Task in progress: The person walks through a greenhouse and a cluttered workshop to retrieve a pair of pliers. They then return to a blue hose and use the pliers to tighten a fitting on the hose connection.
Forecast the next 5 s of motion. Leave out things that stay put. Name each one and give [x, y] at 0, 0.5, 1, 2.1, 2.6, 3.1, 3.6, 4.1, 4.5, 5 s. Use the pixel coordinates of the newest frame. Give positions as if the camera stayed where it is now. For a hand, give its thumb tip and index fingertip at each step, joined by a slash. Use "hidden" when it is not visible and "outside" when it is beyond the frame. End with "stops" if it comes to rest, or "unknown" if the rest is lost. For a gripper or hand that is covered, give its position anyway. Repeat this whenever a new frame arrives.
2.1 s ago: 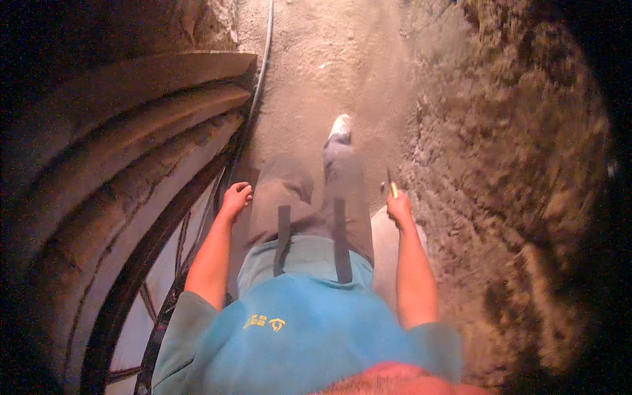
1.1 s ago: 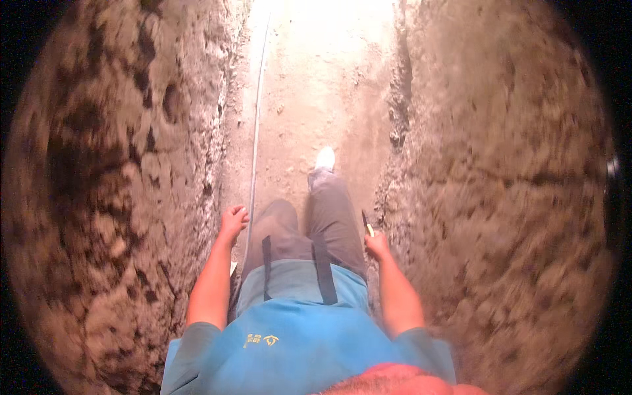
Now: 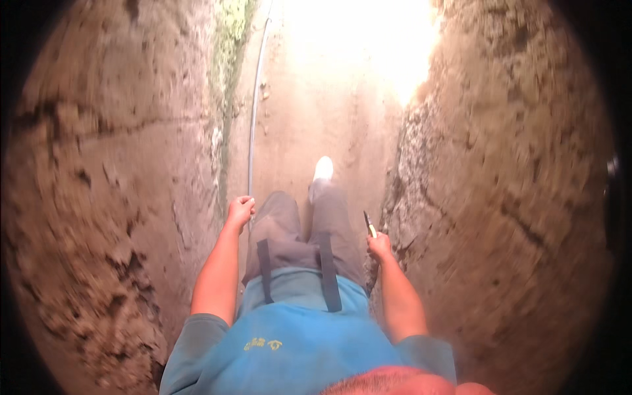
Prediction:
yellow-handled pliers: [371, 229] [389, 57] outside hidden hidden hidden hidden hidden hidden hidden
left hand: [253, 198]/[252, 196] [260, 33]/[258, 37] outside unknown
right hand: [368, 234]/[369, 237] [386, 65]/[384, 64] outside unknown

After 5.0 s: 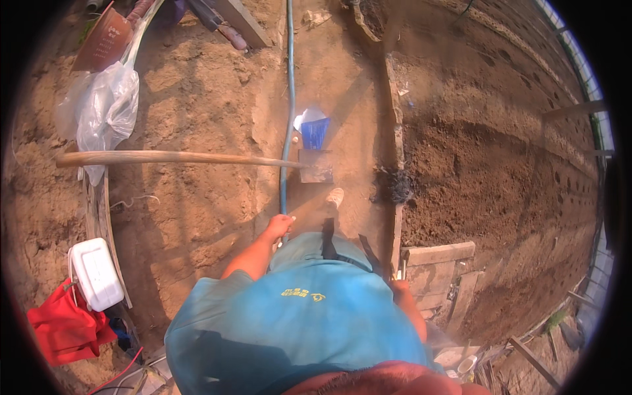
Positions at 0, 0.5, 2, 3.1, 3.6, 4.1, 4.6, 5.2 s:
yellow-handled pliers: [399, 275] [411, 146] outside outside outside [129, 2] [132, 4] [135, 4]
thin metal wire: hidden hidden [99, 29] [103, 4] stops
left hand: [293, 219]/[294, 221] [297, 139]/[299, 142] [112, 26]/[102, 35] outside/[103, 5] stops
right hand: [392, 281]/[391, 280] [410, 151]/[411, 154] outside outside outside outside [139, 0]/outside outside

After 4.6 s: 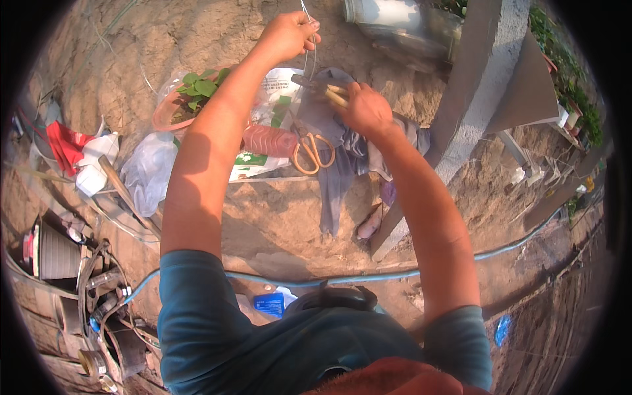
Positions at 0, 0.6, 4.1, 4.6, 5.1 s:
yellow-handled pliers: [332, 93] [339, 97] [578, 250] [581, 242] [584, 239]
thin metal wire: [314, 41] [312, 41] [576, 244] [578, 236] [584, 233]
left hand: [318, 25]/[315, 35] [314, 27]/[313, 35] [576, 238]/[576, 246] [578, 232]/[579, 234] [584, 229]/[584, 232]
right hand: [337, 104]/[350, 92] [352, 106]/[358, 97] [578, 248]/[576, 249] [580, 240]/[579, 242] [584, 238]/[583, 241]

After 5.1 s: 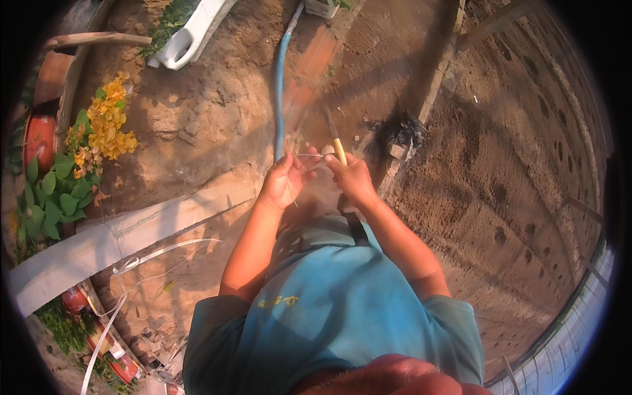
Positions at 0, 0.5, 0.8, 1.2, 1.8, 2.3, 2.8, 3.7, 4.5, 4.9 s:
yellow-handled pliers: [338, 146] [370, 73] [356, 32] [338, 27] [324, 36] [316, 46] [313, 46] [321, 54] [314, 55] [306, 54]
thin metal wire: [304, 155] [303, 68] [304, 53] [313, 67] [312, 59] [301, 49] [304, 48] [298, 38] [294, 40] [292, 46]
blue hose: [279, 123] [279, 123] [279, 123] [279, 123] [279, 123] [279, 123] [279, 123] [269, 66] stops
left hand: [287, 151]/[296, 163] [290, 67]/[294, 74] [295, 52]/[299, 57] [306, 68]/[311, 71] [306, 58]/[310, 58] [296, 49]/[300, 50] [299, 48]/[302, 50] [288, 45]/[278, 45] [286, 46]/[276, 48] [288, 46]/[277, 42]
right hand: [327, 156]/[329, 167] [365, 80]/[378, 84] [357, 29]/[362, 36] [343, 27]/[338, 30] [324, 40]/[324, 40] [311, 50]/[311, 48] [310, 48]/[309, 45] [313, 47]/[314, 48] [307, 48]/[308, 50] [295, 45]/[296, 46]

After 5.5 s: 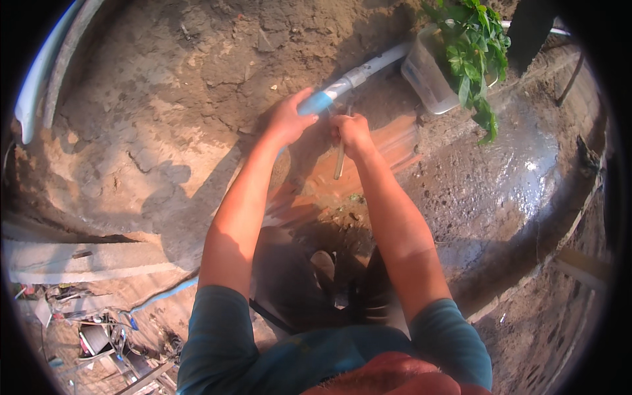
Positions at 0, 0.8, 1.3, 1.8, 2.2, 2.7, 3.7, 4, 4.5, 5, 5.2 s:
yellow-handled pliers: [344, 143] [349, 141] [355, 140] [358, 154] [345, 152] [359, 142] [352, 143] [351, 143] [350, 145] [345, 209] [353, 205]
thin metal wire: [328, 115] [323, 99] [330, 103] [334, 113] [332, 112] [331, 104] [329, 108] stops
blue hose: [308, 106] [316, 106] [293, 134] stops
left hand: [315, 116]/[308, 89] [310, 116]/[318, 90] [326, 101]/[324, 102] [325, 102]/[324, 104] [324, 102]/[325, 104] [323, 101]/[326, 104] [327, 98]/[328, 106] stops
right hand: [333, 118]/[333, 121] [322, 99]/[330, 120] [331, 110]/[338, 121] [341, 125]/[342, 131] [335, 118]/[336, 126] [336, 111]/[341, 115] [333, 115]/[346, 123] [337, 114]/[346, 120] [335, 114]/[340, 117] [331, 198]/[330, 195] [348, 208]/[350, 196]

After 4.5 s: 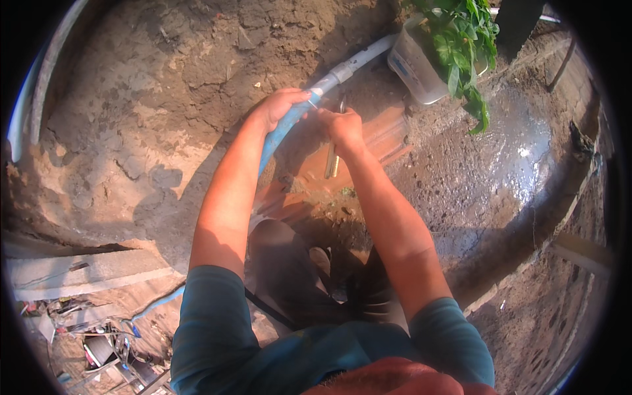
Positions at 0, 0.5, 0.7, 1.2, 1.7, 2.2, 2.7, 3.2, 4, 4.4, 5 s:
yellow-handled pliers: [338, 140] [336, 205] [344, 201] [349, 152] [341, 131] [343, 128] [343, 131] [345, 130] [348, 128] [340, 139] [340, 141]
right hand: [321, 109]/[326, 112] [321, 194]/[320, 191] [339, 204]/[340, 192] [358, 176]/[352, 162] [347, 149]/[346, 134] [349, 143]/[356, 127] [356, 146]/[354, 130] [345, 143]/[352, 144] [350, 139]/[353, 145] [338, 143]/[338, 154] [343, 151]/[339, 156]

